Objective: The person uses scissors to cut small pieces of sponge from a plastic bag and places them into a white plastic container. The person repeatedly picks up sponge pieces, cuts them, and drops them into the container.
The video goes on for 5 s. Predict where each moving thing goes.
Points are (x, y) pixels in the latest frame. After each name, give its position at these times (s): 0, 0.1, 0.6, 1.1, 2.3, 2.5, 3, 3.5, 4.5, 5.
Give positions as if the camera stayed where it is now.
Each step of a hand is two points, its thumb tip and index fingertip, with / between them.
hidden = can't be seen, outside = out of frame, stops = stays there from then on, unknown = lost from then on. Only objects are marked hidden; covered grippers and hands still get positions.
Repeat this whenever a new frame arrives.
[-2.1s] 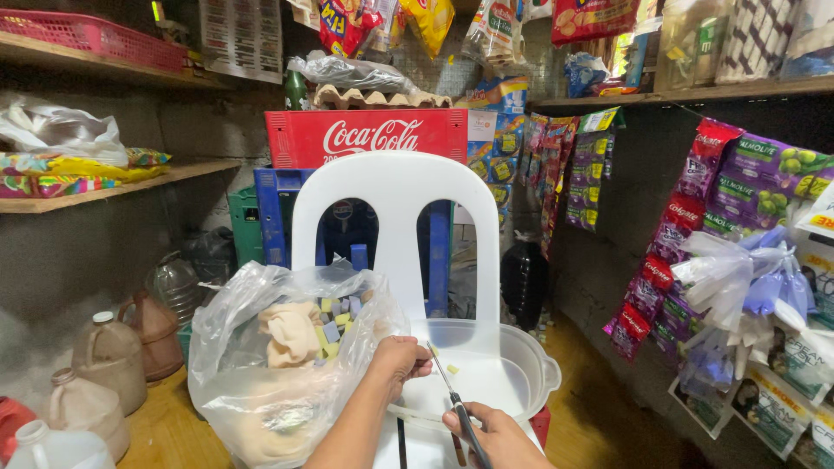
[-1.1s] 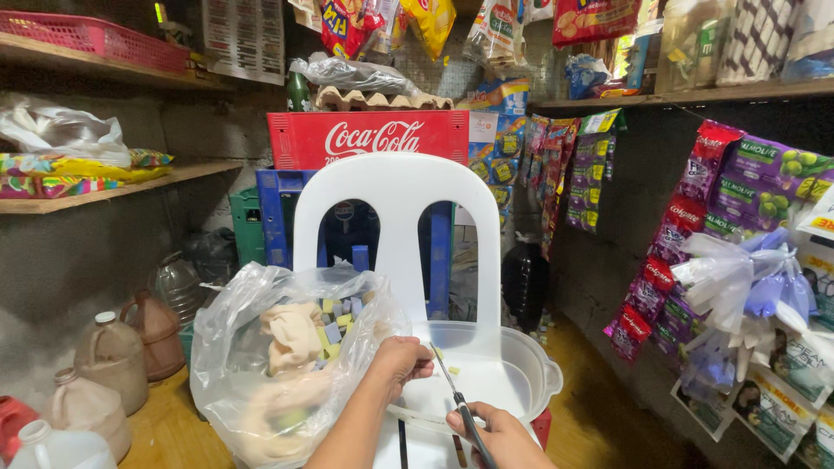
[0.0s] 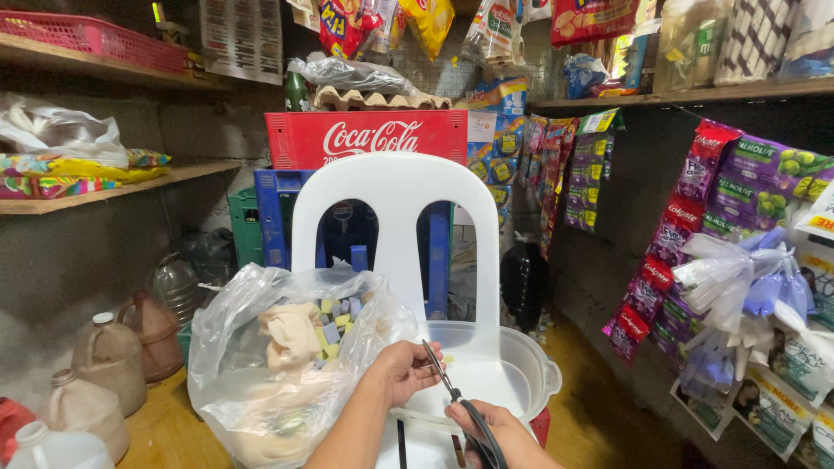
black-handled scissors: (460, 401) (460, 400) (463, 400) (460, 401) (459, 403) (458, 404) (462, 403) (467, 399) (484, 392) (500, 367)
left hand: (426, 352)/(436, 348) (427, 350)/(438, 348) (418, 344)/(421, 345) (426, 347)/(415, 336) (424, 353)/(412, 331) (424, 355)/(411, 333) (423, 355)/(410, 334) (418, 355)/(411, 341) (413, 360)/(418, 348) (441, 365)/(446, 347)
right hand: (453, 404)/(447, 423) (453, 403)/(447, 422) (455, 402)/(450, 420) (453, 402)/(451, 425) (447, 411)/(451, 427) (446, 413)/(449, 425) (451, 409)/(452, 425) (457, 400)/(456, 420) (485, 369)/(466, 392) (499, 335)/(482, 367)

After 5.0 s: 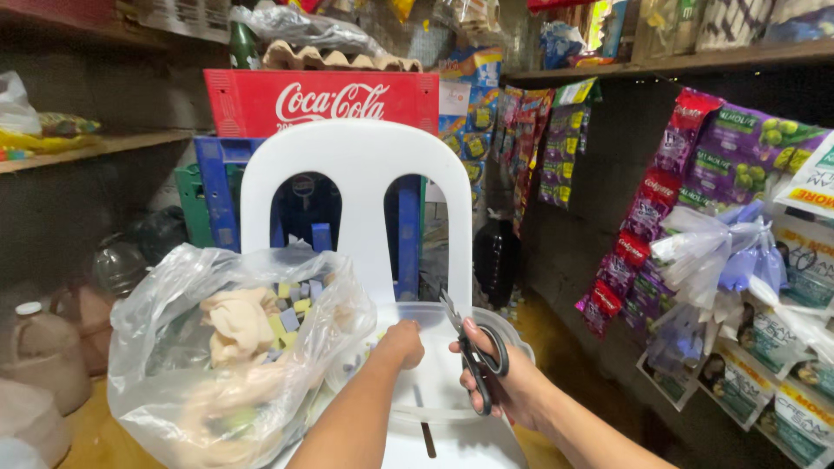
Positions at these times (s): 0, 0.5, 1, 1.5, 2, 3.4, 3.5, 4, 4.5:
black-handled scissors: (470, 352) (468, 351) (430, 394) (435, 391) (431, 392) (438, 389) (438, 389) (442, 386) (443, 393)
left hand: (409, 348)/(414, 329) (411, 339)/(414, 329) (393, 316)/(394, 310) (401, 326)/(393, 311) (400, 331)/(392, 315) (387, 334)/(383, 320) (387, 327)/(381, 314) (270, 295)/(274, 288) (289, 331)/(277, 296)
right hand: (470, 317)/(452, 352) (463, 339)/(445, 352) (418, 390)/(416, 405) (423, 387)/(418, 405) (417, 395)/(418, 402) (426, 382)/(428, 414) (427, 384)/(428, 413) (431, 381)/(428, 408) (430, 388)/(425, 409)

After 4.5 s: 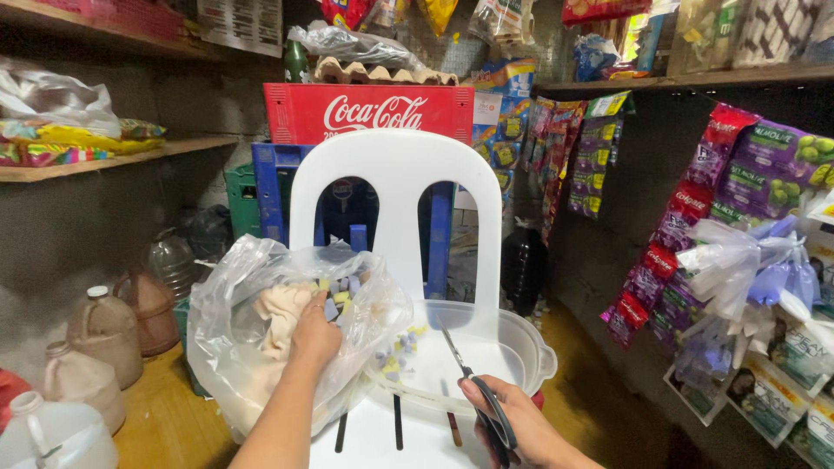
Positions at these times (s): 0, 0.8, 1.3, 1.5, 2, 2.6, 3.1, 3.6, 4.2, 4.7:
handful of blue and yellow sponge pieces: hidden (328, 313) (327, 319) (327, 316) (351, 290) (427, 319) (428, 317) (427, 316) (435, 322) (434, 327)
left hand: (330, 323)/(320, 290) (331, 333)/(333, 319) (335, 340)/(337, 338) (338, 323)/(333, 326) (369, 284)/(365, 276) (426, 314)/(427, 316) (425, 315)/(426, 312) (421, 312)/(423, 317) (431, 323)/(434, 327) (430, 328)/(434, 329)

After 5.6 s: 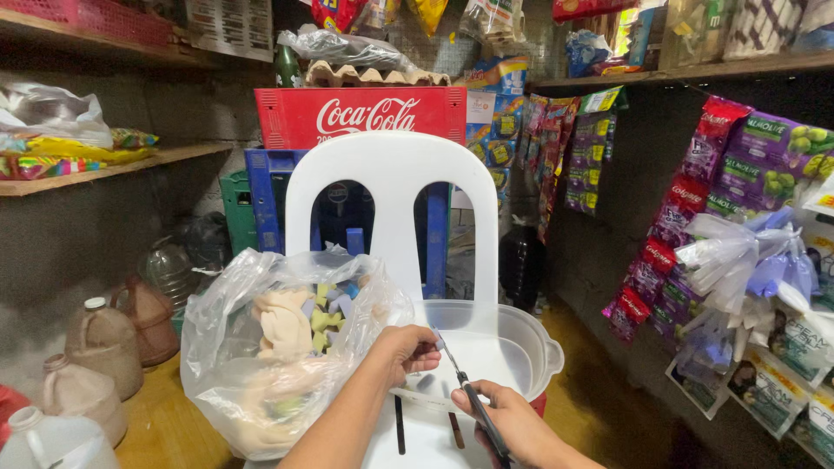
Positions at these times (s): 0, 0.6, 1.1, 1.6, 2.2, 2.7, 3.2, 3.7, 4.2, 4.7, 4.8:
left hand: (434, 335)/(435, 341) (427, 332)/(428, 335) (429, 334)/(430, 340) (431, 337)/(421, 328) (428, 338)/(419, 332) (422, 334)/(424, 332) stops
right hand: (455, 392)/(458, 400) (466, 375)/(458, 399) (467, 376)/(462, 402) (459, 384)/(462, 412) (454, 390)/(457, 411) (460, 385)/(459, 409) (458, 383)/(456, 411) (453, 389)/(456, 415) stops

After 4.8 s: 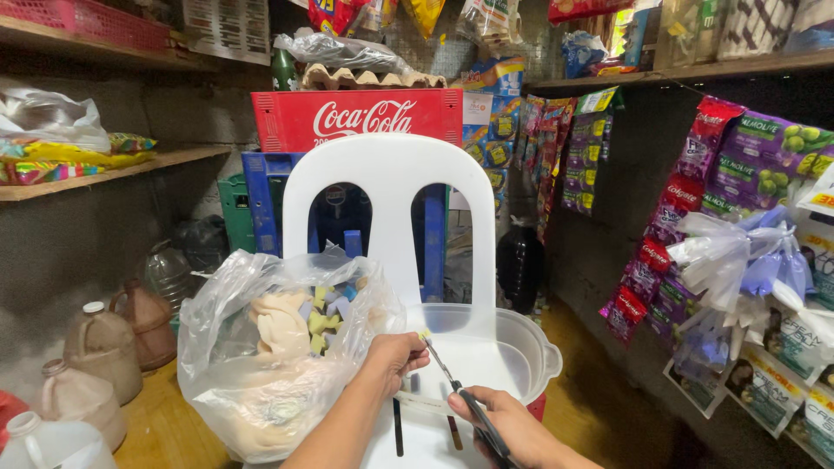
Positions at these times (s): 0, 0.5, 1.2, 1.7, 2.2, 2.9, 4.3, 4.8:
right hand: (450, 395)/(451, 412) (449, 397)/(450, 414) (454, 388)/(455, 416) (451, 392)/(453, 419) (445, 404)/(449, 417) (448, 399)/(452, 419) (453, 391)/(453, 406) (463, 380)/(454, 405)

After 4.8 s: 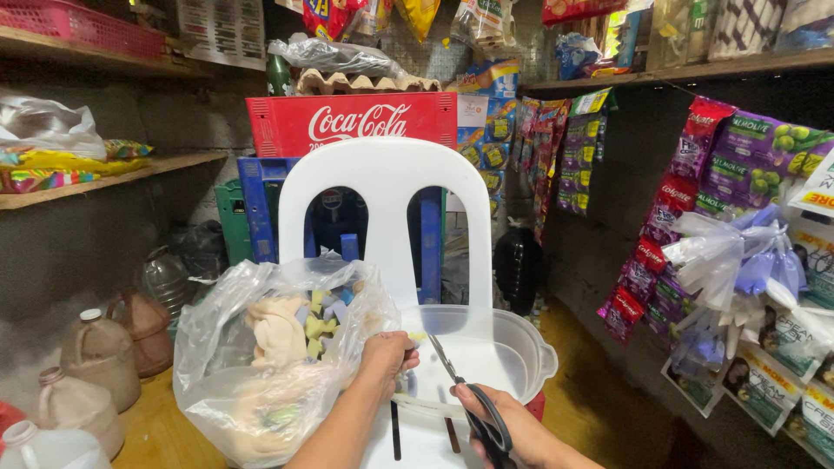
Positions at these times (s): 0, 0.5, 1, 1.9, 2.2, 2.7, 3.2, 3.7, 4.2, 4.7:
left hand: (412, 342)/(411, 338) (402, 355)/(401, 348) (408, 389)/(399, 379) (420, 356)/(415, 357) (425, 344)/(424, 343) (420, 335)/(423, 340) (426, 340)/(429, 344) stops
right hand: (460, 382)/(452, 407) (458, 382)/(455, 416) (460, 380)/(456, 413) (456, 388)/(454, 411) (457, 390)/(455, 412) (460, 386)/(459, 416) (457, 390)/(452, 410) (451, 400)/(451, 412) (452, 400)/(454, 404) (458, 389)/(453, 410)

